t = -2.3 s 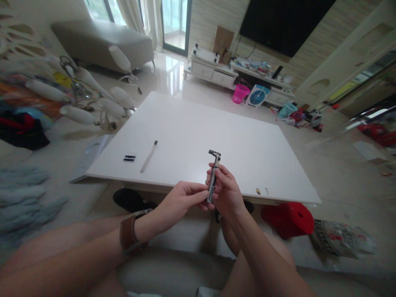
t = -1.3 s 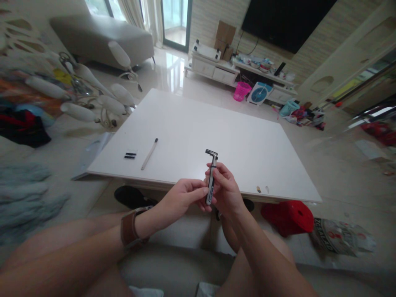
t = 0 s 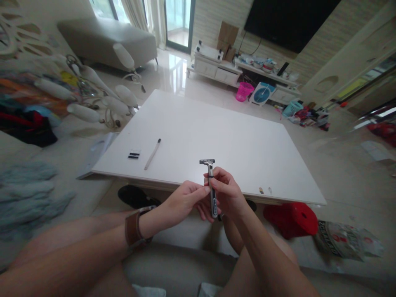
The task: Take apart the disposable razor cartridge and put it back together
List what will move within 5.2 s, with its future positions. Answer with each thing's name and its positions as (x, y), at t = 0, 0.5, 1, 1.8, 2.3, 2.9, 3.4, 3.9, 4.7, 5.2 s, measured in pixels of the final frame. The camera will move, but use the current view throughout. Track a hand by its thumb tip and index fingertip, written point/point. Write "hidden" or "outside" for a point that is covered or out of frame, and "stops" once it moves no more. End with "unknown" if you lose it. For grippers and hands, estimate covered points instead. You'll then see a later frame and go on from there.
silver and black razor handle: (212, 191) (212, 197) (212, 198) (214, 184) (196, 169) (196, 166) (192, 161) (195, 160) (198, 163) (197, 164)
black and green razor cartridge: (207, 161) (208, 167) (210, 168) (210, 156) (195, 146) (195, 143) (204, 144) (211, 144) stops
left hand: (217, 187)/(218, 211) (215, 185)/(219, 218) (213, 185)/(217, 216) (219, 180)/(218, 201) (201, 170)/(195, 183) (196, 173)/(193, 180) (196, 166)/(194, 171) (199, 167)/(198, 169) (198, 168)/(202, 171) (198, 167)/(200, 171)
right hand: (211, 180)/(211, 180) (213, 189)/(213, 187) (210, 190)/(213, 187) (214, 172)/(210, 171) (198, 159)/(195, 159) (197, 154)/(194, 154) (193, 152)/(199, 157) (199, 155)/(200, 155) (202, 161)/(201, 156) (199, 164)/(201, 157)

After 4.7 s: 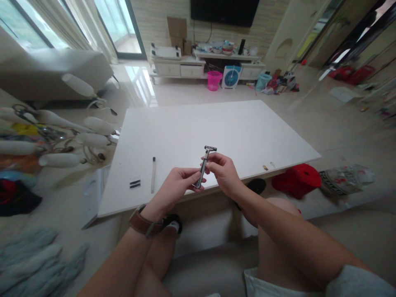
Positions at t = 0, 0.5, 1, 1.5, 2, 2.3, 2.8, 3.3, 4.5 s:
right hand: (205, 164)/(202, 160) (204, 169)/(203, 161) (201, 170)/(203, 160) (202, 172)/(201, 159) (201, 174)/(201, 159) (200, 175)/(201, 158) (198, 177)/(200, 157) (198, 178)/(200, 157) (195, 183)/(199, 156)

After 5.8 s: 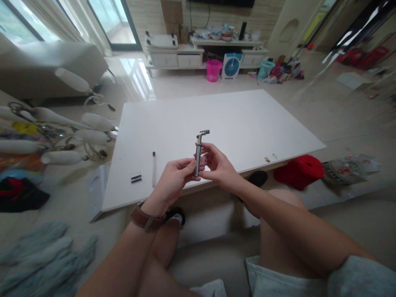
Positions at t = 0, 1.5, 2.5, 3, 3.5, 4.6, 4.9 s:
right hand: (195, 175)/(197, 146) (198, 169)/(197, 147) (197, 167)/(199, 147) (198, 166)/(199, 148) (198, 164)/(200, 148) (200, 160)/(202, 150) (201, 159)/(203, 151)

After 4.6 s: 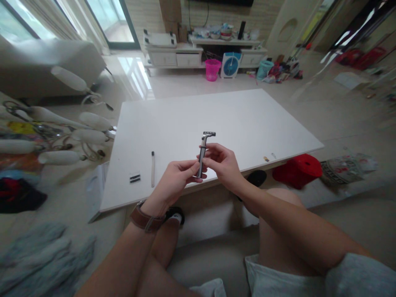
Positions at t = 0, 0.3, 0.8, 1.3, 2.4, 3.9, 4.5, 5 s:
left hand: (204, 163)/(208, 165) (204, 163)/(209, 165) (205, 163)/(210, 165) (206, 164)/(210, 166) (207, 164)/(212, 168) (209, 164)/(213, 169) (211, 167)/(213, 168) (210, 165)/(216, 170)
right hand: (200, 159)/(201, 150) (201, 159)/(202, 150) (202, 157)/(204, 150) (203, 155)/(206, 151) (207, 150)/(205, 151) (206, 157)/(204, 150) (202, 158)/(207, 151) (206, 152)/(205, 152)

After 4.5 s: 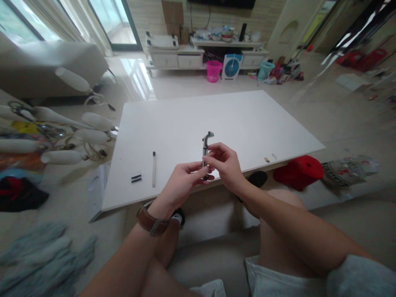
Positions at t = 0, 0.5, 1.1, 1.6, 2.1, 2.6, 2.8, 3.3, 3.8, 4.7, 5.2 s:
black and green razor cartridge: (210, 134) (210, 135) (213, 139) (211, 139) (211, 141) stops

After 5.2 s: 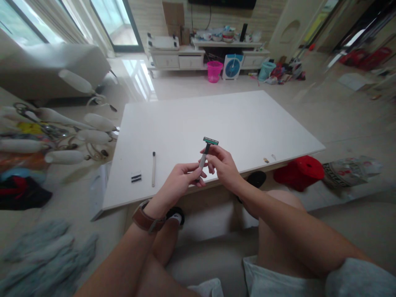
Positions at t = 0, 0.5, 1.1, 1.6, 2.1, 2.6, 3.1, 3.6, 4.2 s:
silver and black razor handle: (202, 163) (203, 162) (201, 161) (198, 161) (206, 162) (199, 174) (198, 178) (200, 176) (204, 164)
black and green razor cartridge: (211, 141) (212, 142) (210, 141) (205, 137) (206, 140) (184, 166) (182, 168) (184, 166) (172, 171)
left hand: (206, 168)/(209, 174) (207, 169)/(210, 173) (206, 168)/(209, 173) (199, 163)/(205, 169) (196, 162)/(198, 163) (167, 149)/(191, 148) (165, 154)/(183, 146) (168, 155)/(183, 147) (177, 164)/(176, 159)
right hand: (205, 157)/(202, 153) (204, 159)/(203, 154) (202, 166)/(201, 153) (206, 151)/(204, 150) (207, 148)/(202, 153) (191, 167)/(192, 178) (189, 170)/(190, 181) (190, 169)/(194, 179) (197, 161)/(194, 160)

